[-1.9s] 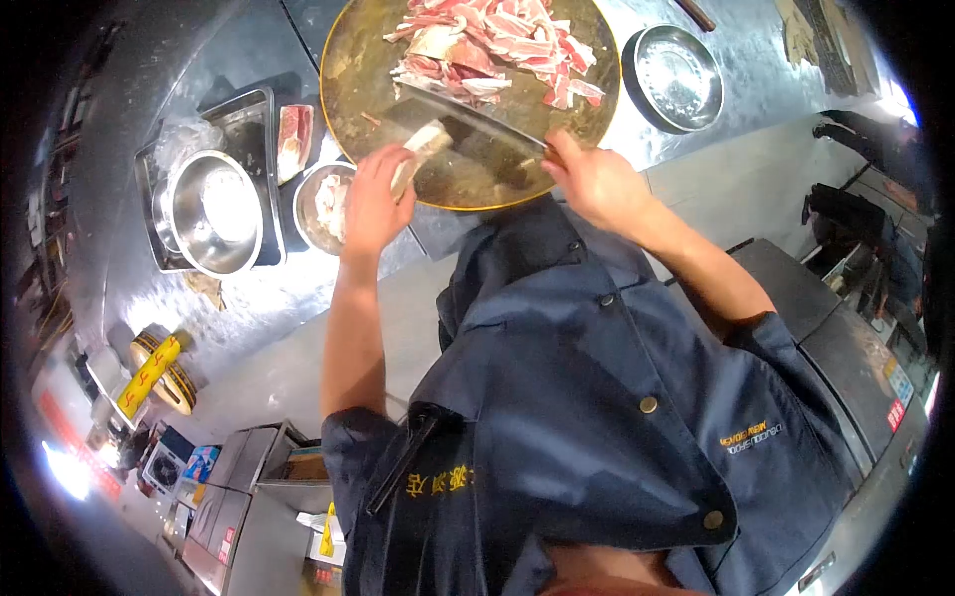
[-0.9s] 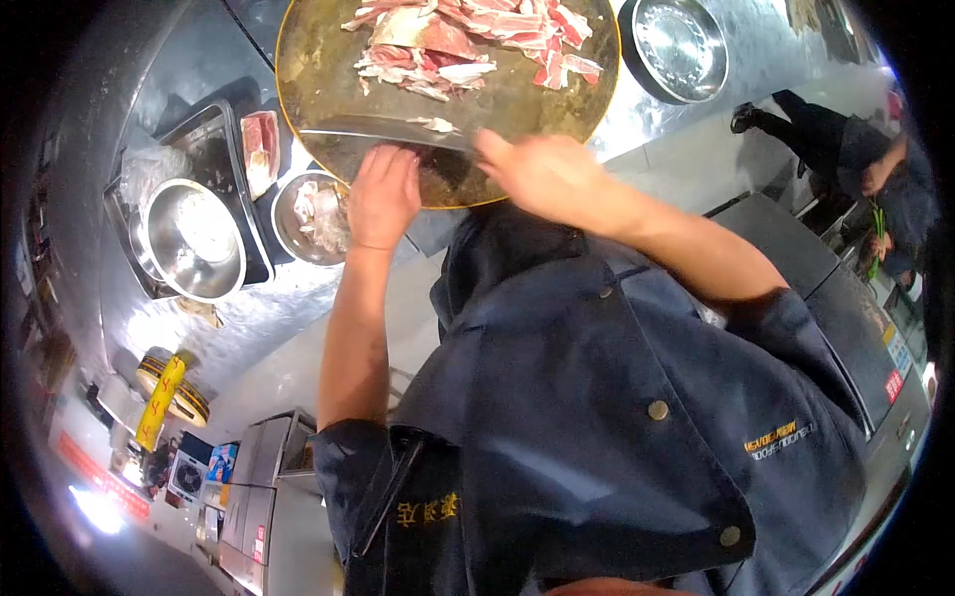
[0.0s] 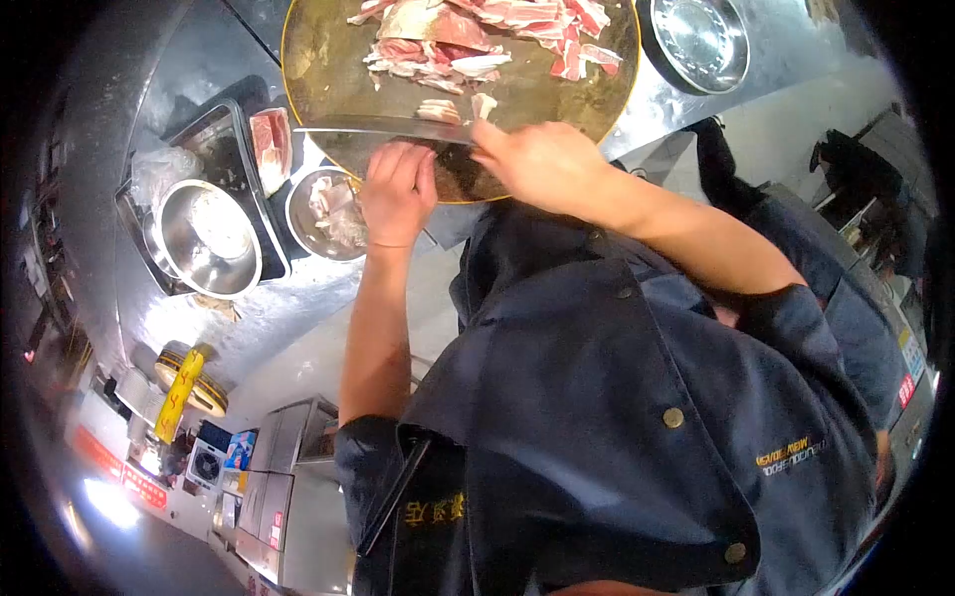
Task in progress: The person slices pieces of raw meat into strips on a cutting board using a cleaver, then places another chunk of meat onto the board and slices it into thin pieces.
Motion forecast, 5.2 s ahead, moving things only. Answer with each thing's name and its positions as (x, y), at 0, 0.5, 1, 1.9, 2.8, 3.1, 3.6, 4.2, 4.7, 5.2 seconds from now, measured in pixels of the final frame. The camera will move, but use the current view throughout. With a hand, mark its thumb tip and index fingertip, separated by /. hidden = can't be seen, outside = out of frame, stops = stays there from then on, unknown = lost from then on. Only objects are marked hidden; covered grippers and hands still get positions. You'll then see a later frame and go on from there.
steel cleaver: (397, 130) (426, 147) (451, 158) (399, 144) (378, 148) (412, 160) (376, 155) (390, 168) (416, 181) (424, 180)
left hand: (426, 153)/(424, 150) (425, 161)/(421, 156) (421, 162)/(419, 155) (421, 168)/(419, 160) (422, 170)/(417, 166) (421, 171)/(416, 168) (419, 175)/(416, 173) (421, 175)/(416, 174) (419, 179)/(412, 171) (416, 180)/(412, 179)
right hand: (480, 164)/(491, 138) (520, 185)/(529, 162) (532, 193)/(546, 170) (483, 181)/(493, 158) (470, 182)/(480, 160) (506, 196)/(517, 172) (468, 185)/(483, 164) (483, 202)/(494, 176) (502, 219)/(519, 194) (511, 220)/(530, 195)

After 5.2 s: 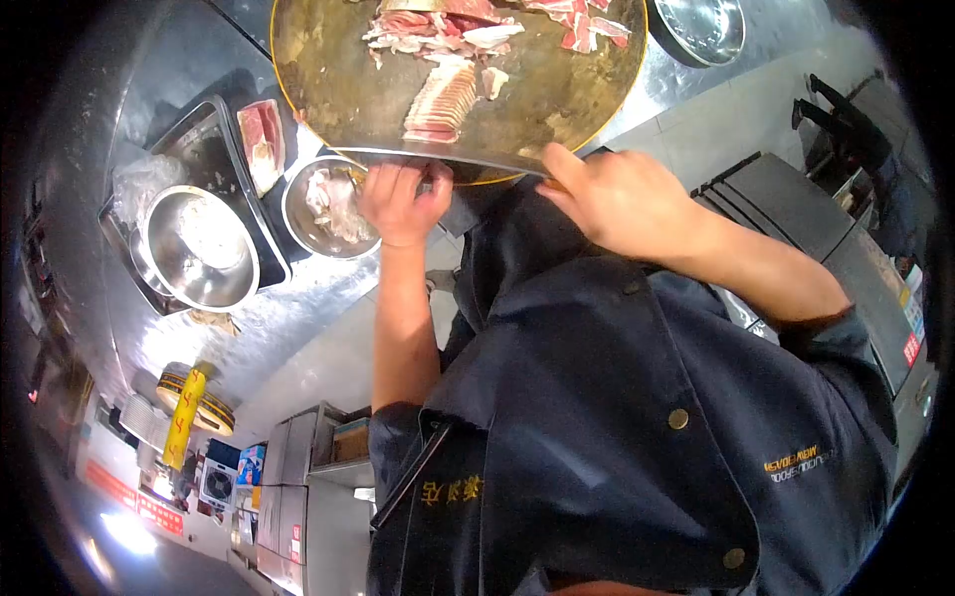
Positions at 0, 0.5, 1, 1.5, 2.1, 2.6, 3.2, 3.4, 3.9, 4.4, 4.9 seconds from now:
steel cleaver: (445, 156) (426, 157) (387, 152) (380, 157) (426, 140) (471, 116) (466, 120) (426, 106) (436, 120) (467, 129) (461, 128)
chunk of streaky raw meat: hidden hidden hidden hidden (405, 167) (440, 121) hidden hidden hidden hidden hidden
left hand: (428, 161)/(424, 160) (426, 165)/(422, 160) (427, 166)/(420, 168) (425, 169)/(418, 171) (415, 179)/(399, 162) (453, 135)/(454, 124) (442, 136)/(443, 117) (440, 141)/(441, 125) (442, 134)/(439, 124) stops
right hand: (544, 193)/(561, 167) (517, 190)/(534, 163) (484, 178)/(498, 155) (469, 185)/(481, 158) (515, 160)/(528, 134) (560, 154)/(573, 133) (551, 161)/(569, 141) (521, 149)/(537, 130) (535, 163)/(551, 142) (557, 179)/(569, 153) (553, 177)/(566, 152)

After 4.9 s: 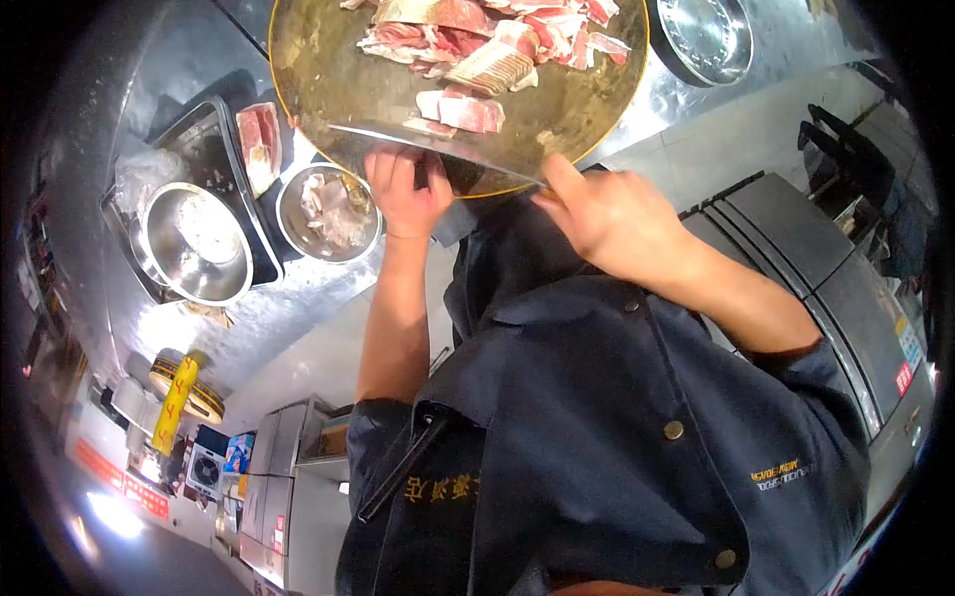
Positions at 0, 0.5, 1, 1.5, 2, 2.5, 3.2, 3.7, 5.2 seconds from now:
steel cleaver: (445, 148) (426, 145) (397, 139) (378, 136) (367, 141) (362, 141) (467, 162) (465, 125) (445, 136)
chunk of streaky raw meat: hidden hidden hidden hidden hidden hidden (326, 165) (423, 158) (413, 142)
left hand: (434, 153)/(423, 142) (426, 154)/(419, 147) (423, 158)/(414, 149) (413, 162)/(411, 150) (415, 159)/(407, 152) (405, 157)/(398, 154) (340, 171)/(310, 166) (423, 152)/(422, 145) (403, 155)/(392, 137)
right hand: (534, 200)/(550, 176) (515, 193)/(531, 166) (489, 180)/(506, 156) (468, 174)/(484, 150) (455, 175)/(470, 149) (445, 176)/(447, 139) (559, 188)/(571, 163) (554, 165)/(571, 147) (541, 174)/(545, 161)

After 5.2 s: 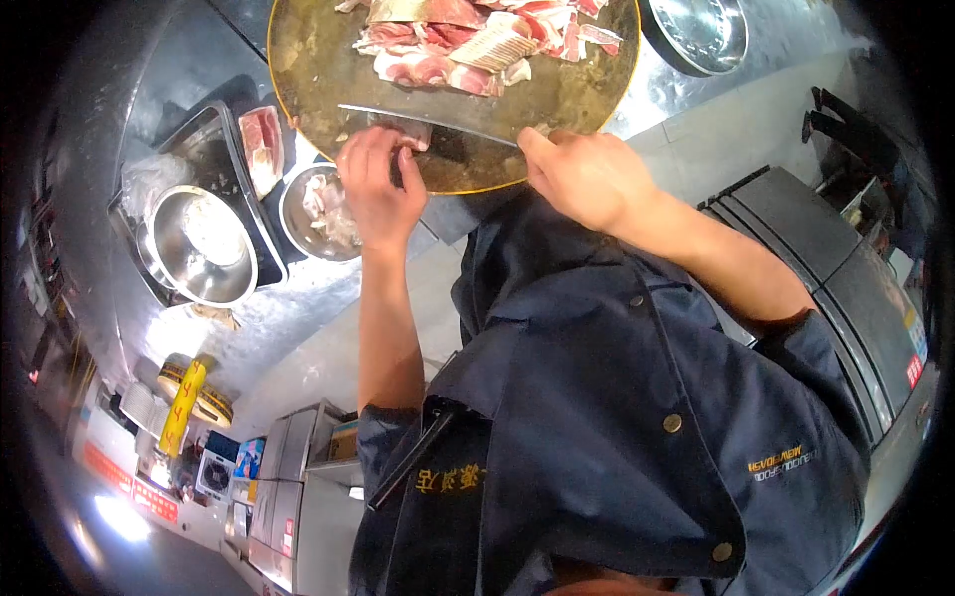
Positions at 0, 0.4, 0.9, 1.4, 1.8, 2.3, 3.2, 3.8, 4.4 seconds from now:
steel cleaver: (439, 130) (423, 132) (383, 121) (364, 121) (359, 123) (407, 22) (542, 156) (442, 131) (396, 134)
chunk of streaky raw meat: (409, 139) (411, 148) (412, 145) (411, 146) (411, 146) (426, 132) (358, 130) hidden hidden
left hand: (400, 151)/(388, 134) (397, 149)/(399, 130) (399, 150)/(394, 136) (396, 148)/(392, 137) (394, 148)/(392, 138) (339, 72)/(385, 41) (369, 138)/(354, 116) (405, 150)/(398, 142) (406, 148)/(399, 132)
right hand: (536, 165)/(539, 151) (540, 174)/(538, 157) (485, 149)/(483, 137) (468, 149)/(465, 135) (455, 154)/(458, 135) (494, 71)/(506, 78) (632, 179)/(639, 169) (543, 161)/(545, 148) (506, 167)/(506, 152)

